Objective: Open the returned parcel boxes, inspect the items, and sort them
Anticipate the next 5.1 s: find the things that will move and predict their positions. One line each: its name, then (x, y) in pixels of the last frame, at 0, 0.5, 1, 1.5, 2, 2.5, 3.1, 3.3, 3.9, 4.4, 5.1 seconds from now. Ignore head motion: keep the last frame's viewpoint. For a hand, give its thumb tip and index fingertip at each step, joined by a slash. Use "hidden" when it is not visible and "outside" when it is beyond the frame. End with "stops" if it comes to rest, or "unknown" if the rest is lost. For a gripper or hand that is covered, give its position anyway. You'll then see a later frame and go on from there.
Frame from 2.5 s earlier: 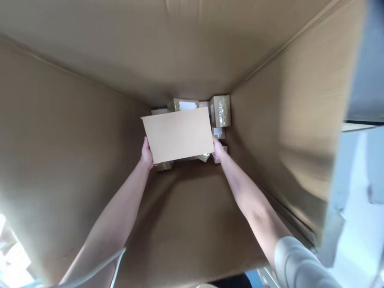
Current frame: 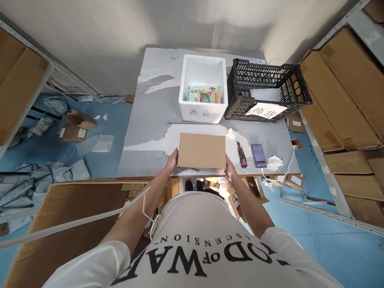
right hand: (224, 161)/(222, 157) (214, 171)/(216, 167) (223, 159)/(223, 163) (221, 154)/(223, 163) (221, 171)/(222, 162) (218, 170)/(218, 166) (221, 158)/(222, 160) (219, 156)/(221, 160) (221, 171)/(222, 161) (217, 169)/(219, 163) (221, 152)/(225, 158)

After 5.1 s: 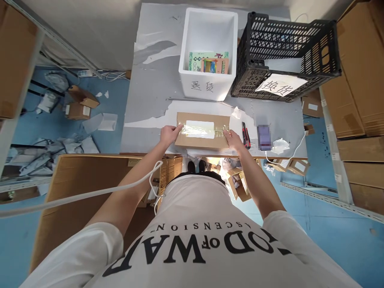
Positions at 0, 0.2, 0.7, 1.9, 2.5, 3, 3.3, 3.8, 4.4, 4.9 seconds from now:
red and black utility knife: (246, 136) (246, 136) (246, 136) (246, 136) (246, 136) (246, 136) (246, 133) (201, 120) (199, 125) (247, 126)
left hand: (182, 126)/(174, 136) (177, 126)/(176, 136) (184, 148)/(182, 145) (184, 149)/(183, 146) (182, 131)/(180, 139) (183, 121)/(180, 125) (195, 141)/(197, 131) (195, 141)/(199, 132) stops
right hand: (223, 130)/(227, 138) (227, 130)/(226, 137) (219, 150)/(221, 143) (218, 153)/(221, 145) (227, 134)/(229, 138) (234, 127)/(233, 131) (243, 140)/(246, 137) (210, 126)/(200, 116) (210, 128)/(198, 122) (258, 129)/(250, 122)

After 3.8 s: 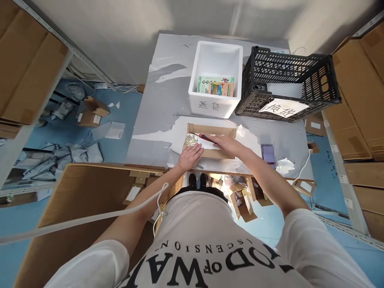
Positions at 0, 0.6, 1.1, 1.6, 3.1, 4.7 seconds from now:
red and black utility knife: (207, 138) (205, 143) (251, 146) (244, 152) (242, 157) (232, 124)
left hand: (200, 158)/(204, 149) (201, 157)/(204, 150) (201, 157)/(205, 150) (211, 161)/(207, 136) (212, 160)/(207, 135) (190, 166)/(188, 161)
right hand: (215, 144)/(206, 134) (214, 146)/(204, 139) (262, 150)/(254, 142) (245, 161)/(246, 149) (246, 165)/(240, 153) (224, 128)/(225, 127)

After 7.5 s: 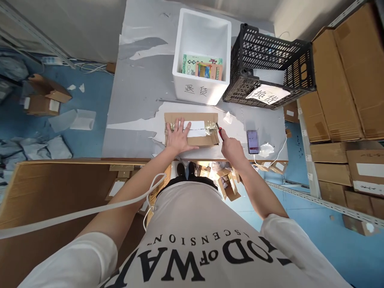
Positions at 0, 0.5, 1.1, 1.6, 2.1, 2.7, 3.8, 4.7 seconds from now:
red and black utility knife: (223, 134) (220, 143) (241, 147) (227, 147) (228, 147) (229, 154) stops
left hand: (198, 147)/(190, 123) (199, 147)/(186, 122) (199, 149)/(192, 126) (196, 148)/(192, 131) (197, 148)/(191, 132) (197, 146)/(191, 127) (190, 154)/(181, 138) (189, 156)/(181, 143)
right hand: (225, 145)/(223, 131) (227, 154)/(222, 141) (241, 156)/(248, 144) (227, 158)/(229, 147) (229, 159)/(230, 147) (219, 130)/(222, 116) (206, 124)/(198, 114) (204, 134)/(203, 128)

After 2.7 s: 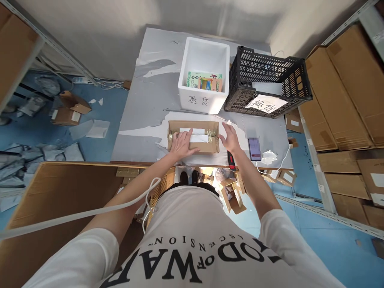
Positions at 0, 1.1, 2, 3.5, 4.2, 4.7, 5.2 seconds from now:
crumpled white packing paper: hidden hidden hidden (193, 138) (181, 123) (161, 132) (145, 139)
left hand: (198, 150)/(193, 133) (191, 157)/(183, 142) (191, 159)/(183, 148) (186, 139)/(186, 135) (179, 125)/(180, 129) (147, 133)/(139, 128) unknown
right hand: (219, 136)/(222, 123) (207, 130)/(200, 121) (206, 140)/(205, 134) (193, 137)/(191, 135) (187, 122)/(186, 121) (206, 142)/(199, 140) (208, 148)/(211, 142)

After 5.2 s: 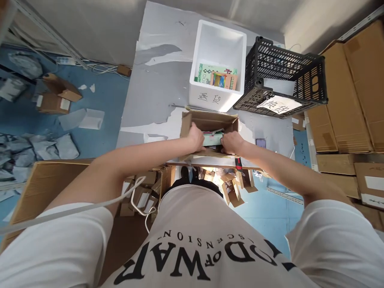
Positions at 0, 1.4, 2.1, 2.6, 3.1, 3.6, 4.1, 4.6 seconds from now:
brown cardboard parcel box: (209, 136) (209, 136) (209, 136) (209, 136) (208, 132) (206, 112) (212, 113) (212, 113)
crumpled white packing paper: hidden (204, 134) (154, 132) (152, 142) stops
green and white product box: (213, 140) (213, 140) (213, 140) (201, 137) (223, 129) (258, 116) (217, 153) (215, 150)

